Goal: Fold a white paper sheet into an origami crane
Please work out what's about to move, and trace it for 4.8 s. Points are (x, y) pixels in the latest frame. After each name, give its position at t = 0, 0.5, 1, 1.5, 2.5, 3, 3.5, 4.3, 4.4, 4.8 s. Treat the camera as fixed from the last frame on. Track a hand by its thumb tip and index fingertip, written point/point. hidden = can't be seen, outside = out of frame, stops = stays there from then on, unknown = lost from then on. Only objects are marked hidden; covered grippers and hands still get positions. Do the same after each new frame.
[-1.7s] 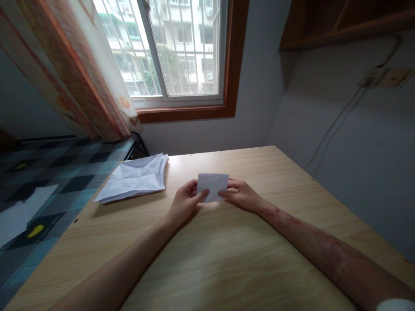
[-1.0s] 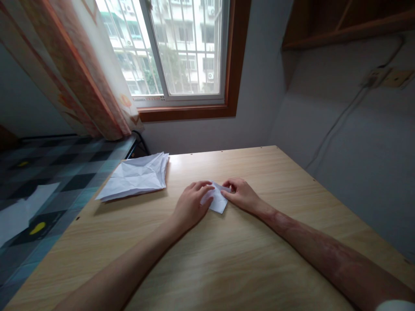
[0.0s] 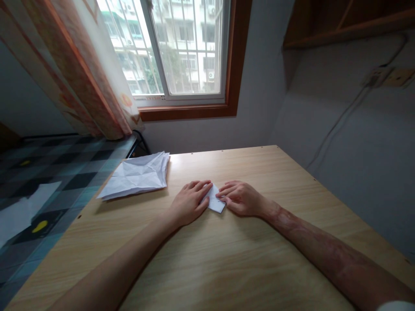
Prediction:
white origami paper: (215, 199) (215, 199) (209, 191) (209, 190) (212, 195) (210, 194) (213, 190) stops
left hand: (208, 198)/(216, 186) (209, 198)/(216, 186) (210, 197)/(205, 182) (200, 190)/(199, 179) (206, 197)/(214, 185) (210, 206)/(217, 192) (210, 198)/(210, 201) (209, 199)/(216, 201) (210, 200)/(216, 201) (209, 201)/(213, 202)
right hand: (225, 201)/(217, 208) (224, 200)/(216, 204) (226, 196)/(218, 201) (224, 200)/(215, 200) (223, 206)/(213, 202) (218, 205)/(215, 201) (221, 196)/(217, 197) (222, 198)/(212, 198) (222, 198)/(211, 197) (222, 200)/(214, 200)

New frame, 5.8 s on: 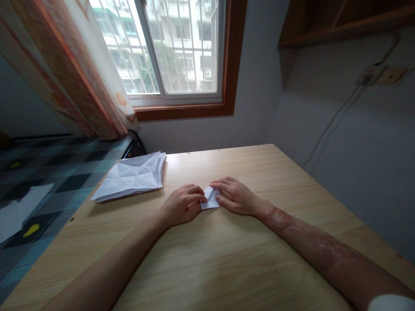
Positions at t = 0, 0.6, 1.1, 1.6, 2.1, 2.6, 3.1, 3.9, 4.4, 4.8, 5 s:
white origami paper: (210, 198) (211, 199) (209, 196) (208, 196) (212, 197) (209, 197) (209, 193) (208, 192) (205, 189) stops
left hand: (199, 203)/(208, 204) (201, 197)/(211, 195) (212, 207)/(205, 196) (213, 209)/(206, 196) (205, 195)/(208, 194) (200, 192)/(204, 191) (206, 203)/(204, 191) (204, 193)/(200, 198) unknown
right hand: (218, 198)/(210, 189) (218, 193)/(222, 199) (216, 200)/(213, 183) (218, 196)/(218, 194) (221, 189)/(218, 194) (216, 206)/(203, 193) (215, 211)/(203, 197) (214, 212)/(202, 202) (213, 216)/(201, 200) (213, 206)/(209, 207) (215, 206)/(204, 197)

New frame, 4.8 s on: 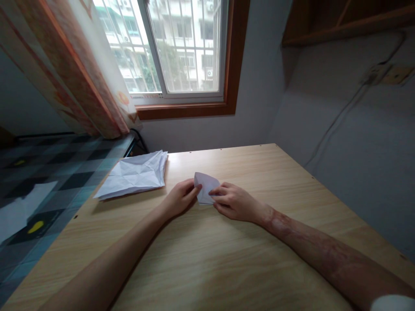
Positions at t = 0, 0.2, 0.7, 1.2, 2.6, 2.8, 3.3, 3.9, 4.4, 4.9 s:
white origami paper: (206, 188) (207, 189) (209, 191) (208, 198) (203, 200) (203, 201) (204, 205) (206, 198) (208, 189) (211, 190)
right hand: (215, 205)/(211, 206) (216, 205)/(206, 196) (218, 200)/(212, 194) (218, 196)/(220, 191) (214, 216)/(207, 209) (214, 214)/(207, 209) (216, 223)/(209, 214) (215, 208)/(211, 208) (222, 183)/(226, 183) (221, 189)/(222, 188)

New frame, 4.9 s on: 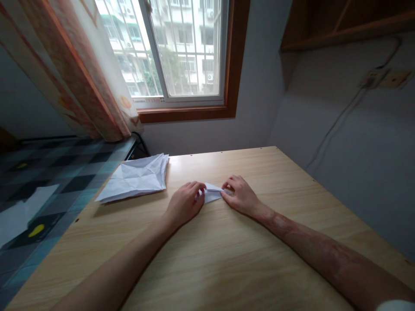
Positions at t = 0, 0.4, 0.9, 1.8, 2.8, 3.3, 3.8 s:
left hand: (203, 194)/(205, 192) (203, 195)/(204, 194) (213, 206)/(210, 192) (212, 201)/(211, 194) (207, 207)/(208, 191) (206, 195)/(204, 196) (205, 192)/(204, 195)
right hand: (223, 192)/(223, 191) (226, 188)/(226, 189) (223, 192)/(220, 185) (227, 186)/(225, 197) (218, 206)/(207, 200) (216, 209)/(206, 202) (216, 209)/(210, 199)

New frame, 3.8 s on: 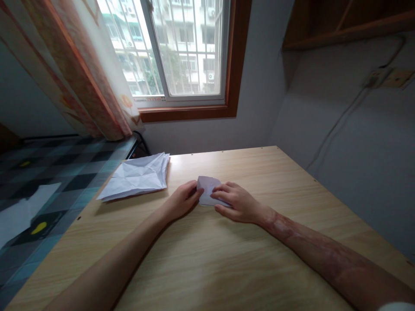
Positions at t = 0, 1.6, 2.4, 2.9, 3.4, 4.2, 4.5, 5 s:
white origami paper: (208, 191) (211, 197) (209, 202) (206, 204) (203, 203) (215, 195) stops
right hand: (217, 208)/(211, 198) (222, 193)/(221, 191) (220, 202)/(217, 196) (214, 216)/(207, 207) (215, 218)/(207, 210) (225, 203)/(216, 197) (221, 201)/(217, 197) (220, 198)/(224, 201)

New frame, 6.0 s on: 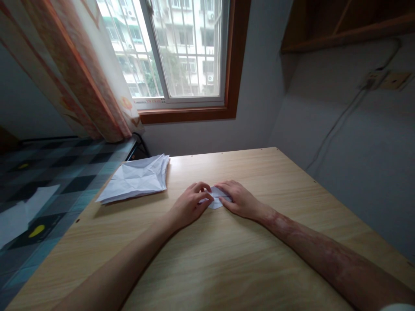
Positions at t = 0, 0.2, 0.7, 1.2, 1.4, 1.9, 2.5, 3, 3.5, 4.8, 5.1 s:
left hand: (210, 200)/(213, 203) (210, 200)/(212, 198) (209, 201)/(215, 192) (210, 201)/(216, 200) (211, 209)/(217, 201) (208, 201)/(215, 197) (208, 196)/(211, 196) (209, 201)/(214, 199) (211, 203)/(210, 205) (208, 200)/(212, 199) (209, 201)/(213, 202)
right hand: (220, 199)/(213, 189) (221, 199)/(214, 193) (223, 192)/(218, 193) (222, 198)/(216, 198) (219, 207)/(216, 200) (222, 203)/(214, 199) (223, 190)/(220, 188) (223, 192)/(223, 193) (219, 204)/(219, 202) (218, 202)/(214, 199) (219, 202)/(215, 200)

